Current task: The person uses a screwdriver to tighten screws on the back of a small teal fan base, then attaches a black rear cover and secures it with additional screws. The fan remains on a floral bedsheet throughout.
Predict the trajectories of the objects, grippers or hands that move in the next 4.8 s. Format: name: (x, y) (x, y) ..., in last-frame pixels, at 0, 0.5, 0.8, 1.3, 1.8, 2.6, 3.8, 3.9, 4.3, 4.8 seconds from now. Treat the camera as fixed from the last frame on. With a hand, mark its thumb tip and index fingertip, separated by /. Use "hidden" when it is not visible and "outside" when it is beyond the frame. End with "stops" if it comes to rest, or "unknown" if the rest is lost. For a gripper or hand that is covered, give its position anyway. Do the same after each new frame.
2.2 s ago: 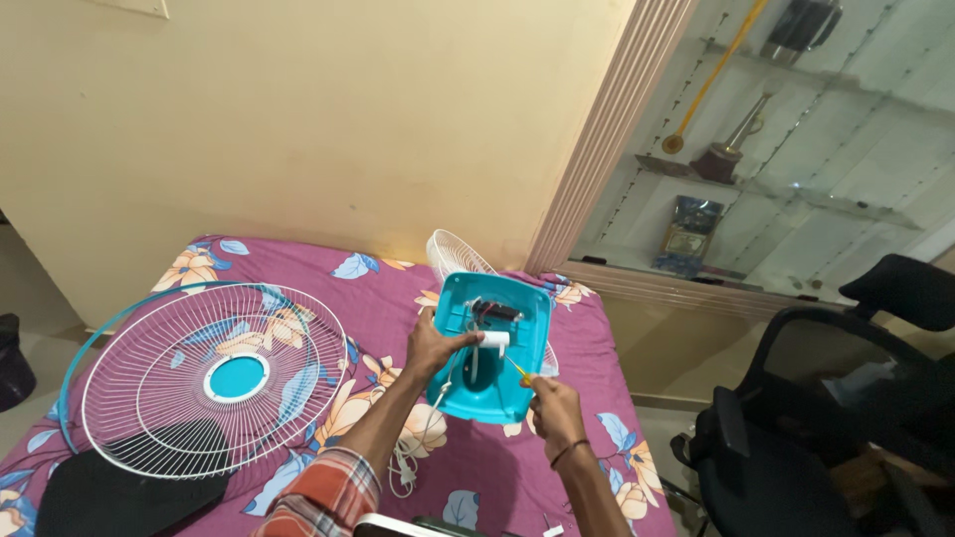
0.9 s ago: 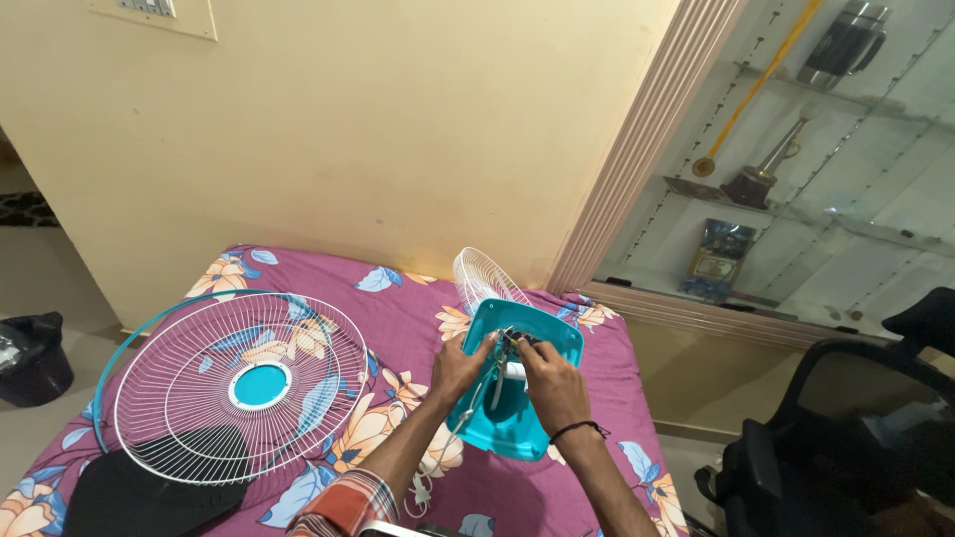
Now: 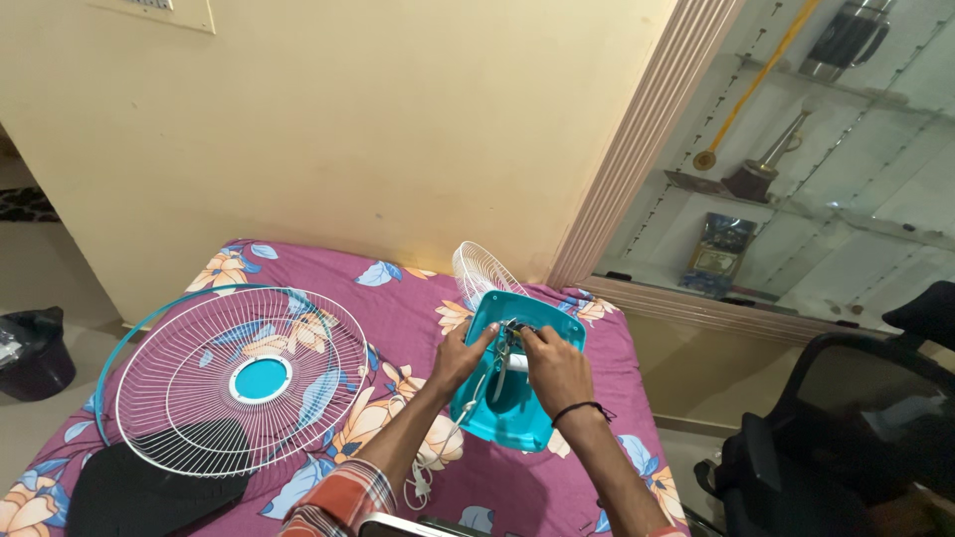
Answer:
yellow-handled screwdriver: (518, 334) (517, 345) (516, 350) (515, 359) (528, 357) (518, 352) stops
left hand: (494, 327)/(491, 334) (481, 303)/(488, 314) (477, 308)/(484, 323) (485, 314)/(488, 333) (506, 337)/(499, 335) (496, 330)/(496, 328) (497, 331)/(496, 327) stops
right hand: (528, 346)/(523, 333) (517, 348)/(519, 345) (515, 351)/(522, 359) (527, 360)/(510, 371) (533, 356)/(532, 354) (521, 368)/(523, 347) (525, 354)/(524, 341) (525, 348)/(527, 342) (516, 347)/(523, 353) (529, 352)/(515, 360)

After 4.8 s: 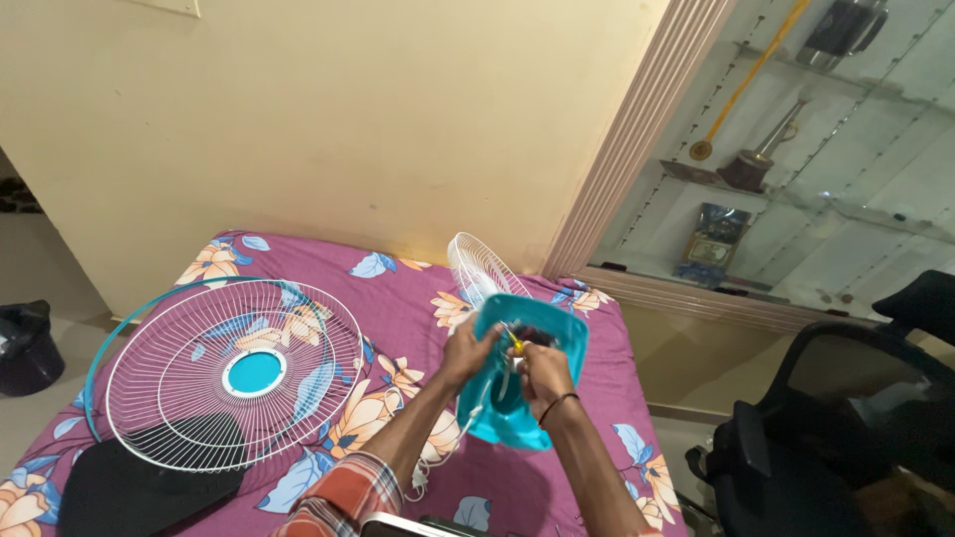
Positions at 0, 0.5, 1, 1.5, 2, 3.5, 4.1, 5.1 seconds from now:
yellow-handled screwdriver: (516, 343) (542, 353) (523, 343) (523, 343) (517, 338) (528, 349) (528, 343) (522, 339)
right hand: (526, 347)/(512, 355) (541, 359)/(548, 345) (538, 364)/(530, 341) (543, 368)/(530, 342) (538, 362)/(523, 336) (541, 352)/(524, 357) (538, 363)/(535, 342) (542, 357)/(529, 335)

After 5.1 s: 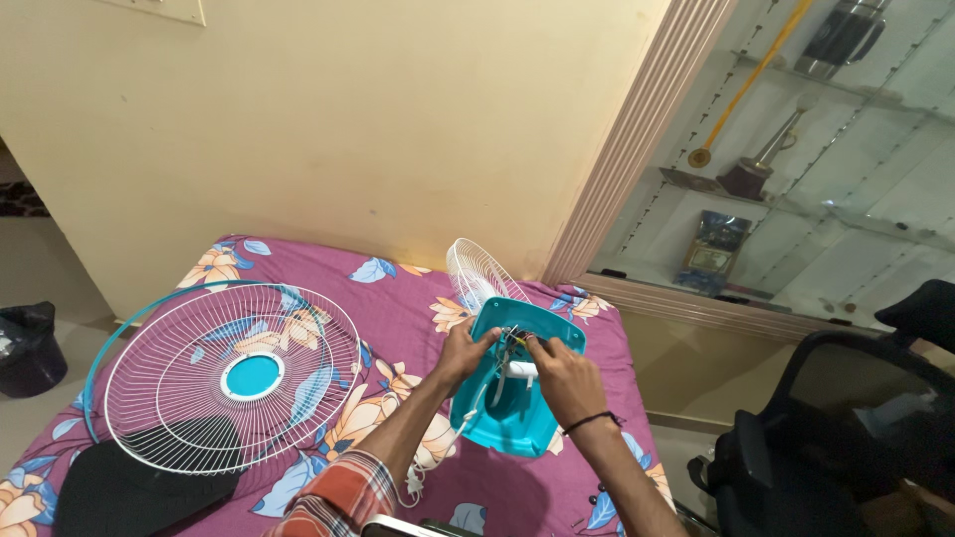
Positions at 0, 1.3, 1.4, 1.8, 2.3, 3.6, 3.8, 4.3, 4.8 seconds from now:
yellow-handled screwdriver: (522, 342) (531, 350) (534, 350) (524, 339) (521, 337) hidden hidden hidden (542, 350)
right hand: (542, 359)/(529, 337) (545, 348)/(530, 362) (542, 348)/(534, 362) (539, 357)/(532, 338) (539, 354)/(529, 337) (530, 350)/(524, 338) (528, 350)/(527, 344) (529, 339)/(528, 342) (542, 356)/(544, 341)

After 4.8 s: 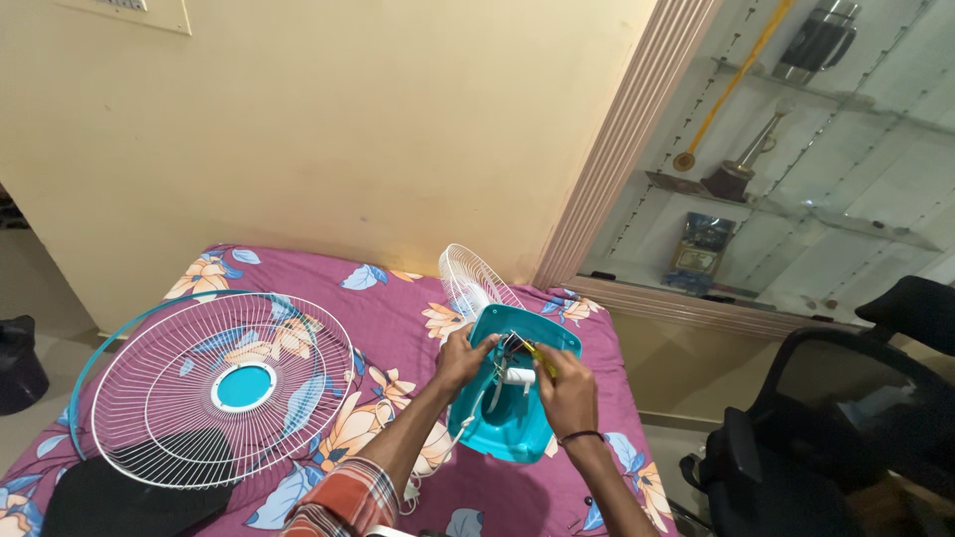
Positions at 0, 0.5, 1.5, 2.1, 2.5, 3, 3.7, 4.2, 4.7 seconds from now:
teal table fan with white blades: (506, 368) (505, 368) (503, 371) (505, 375) (503, 376) (503, 384) (516, 430) (518, 452) (515, 447)
yellow-handled screwdriver: (536, 355) (522, 346) hidden hidden hidden (542, 370) (587, 448) (600, 530) outside
left hand: (498, 339)/(488, 331) (497, 339)/(490, 333) (496, 340)/(491, 338) (504, 345)/(493, 338) (502, 349)/(490, 340) (493, 356)/(488, 351) (499, 437)/(487, 421) (486, 484)/(469, 459) (439, 536)/(431, 518)
right hand: (536, 361)/(538, 346) (541, 368)/(526, 348) (525, 359)/(522, 348) (520, 359)/(526, 355) (522, 348)/(521, 347) (545, 374)/(546, 365) (576, 452)/(578, 435) (585, 524)/(588, 513) outside

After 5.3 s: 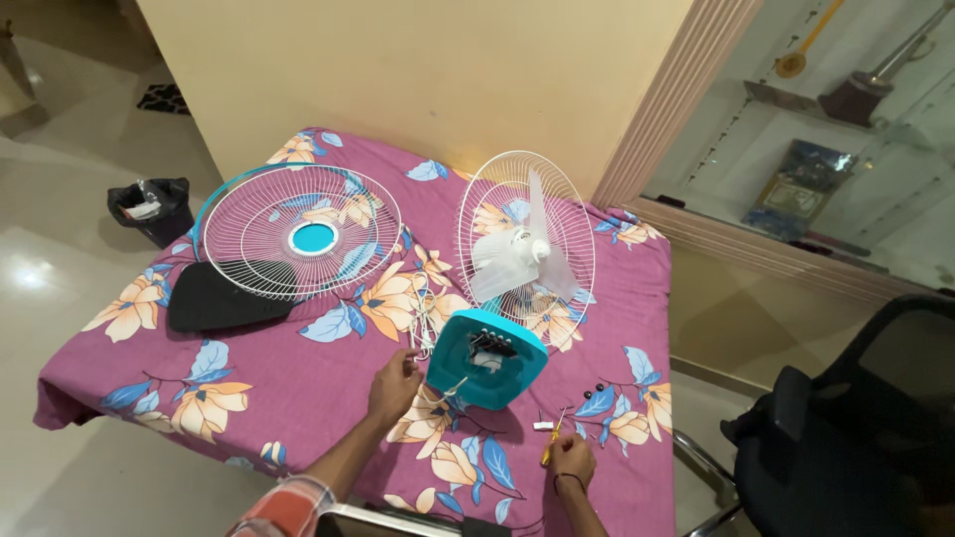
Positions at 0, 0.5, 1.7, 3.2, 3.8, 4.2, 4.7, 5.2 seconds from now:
teal table fan with white blades: (500, 316) (503, 316) (521, 260) (512, 298) stops
black vented base cover: (228, 297) (228, 297) (228, 297) (228, 297) (228, 297) (228, 297) (228, 297) (244, 276)
left hand: (420, 370)/(417, 354) (433, 354)/(438, 355) (471, 326)/(472, 327) (427, 368)/(414, 341) (416, 328)/(414, 316) (330, 336)/(329, 327) (235, 295)/(203, 293) (218, 299)/(222, 303)
right hand: (556, 434)/(561, 439) (517, 404)/(534, 387) (546, 315)/(543, 320) (527, 388)/(529, 388) (471, 334)/(471, 335) (388, 327)/(389, 326) (331, 287)/(350, 269) (333, 292)/(344, 277)

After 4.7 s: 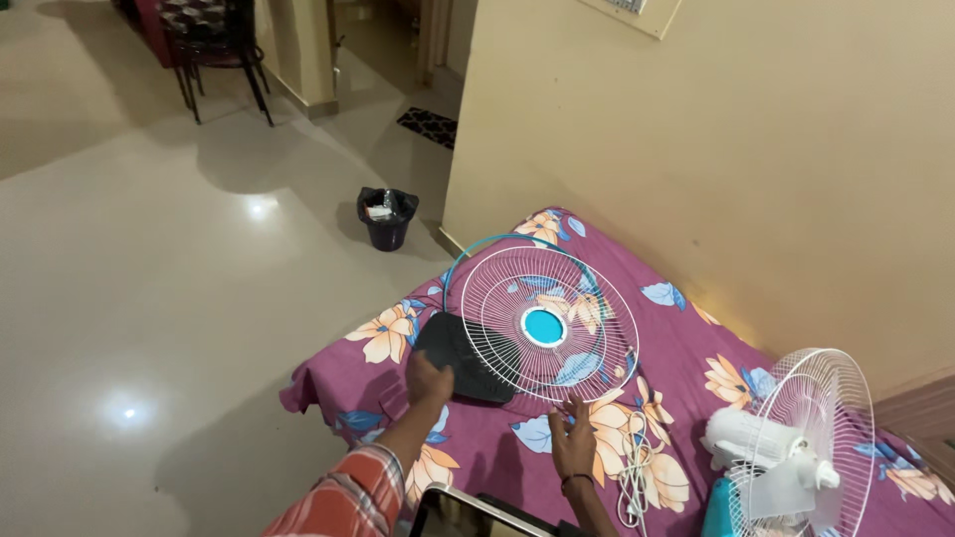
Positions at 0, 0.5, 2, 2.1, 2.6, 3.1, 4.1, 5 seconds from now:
teal table fan with white blades: (761, 485) (761, 485) (761, 485) (761, 485) (761, 485) (726, 523) (756, 459) (745, 375)
black vented base cover: (464, 358) (459, 345) (635, 448) (662, 471) outside outside outside (821, 476)
left hand: (448, 364)/(421, 348) (426, 355)/(425, 357) (605, 366)/(613, 361) (630, 383)/(636, 378) (701, 522)/(697, 484) (687, 525)/(684, 514) (777, 436)/(758, 434) (763, 373)/(777, 378)
right hand: (551, 407)/(571, 391) (547, 410)/(559, 394) (654, 469)/(668, 451) (678, 493)/(686, 480) outside outside outside outside

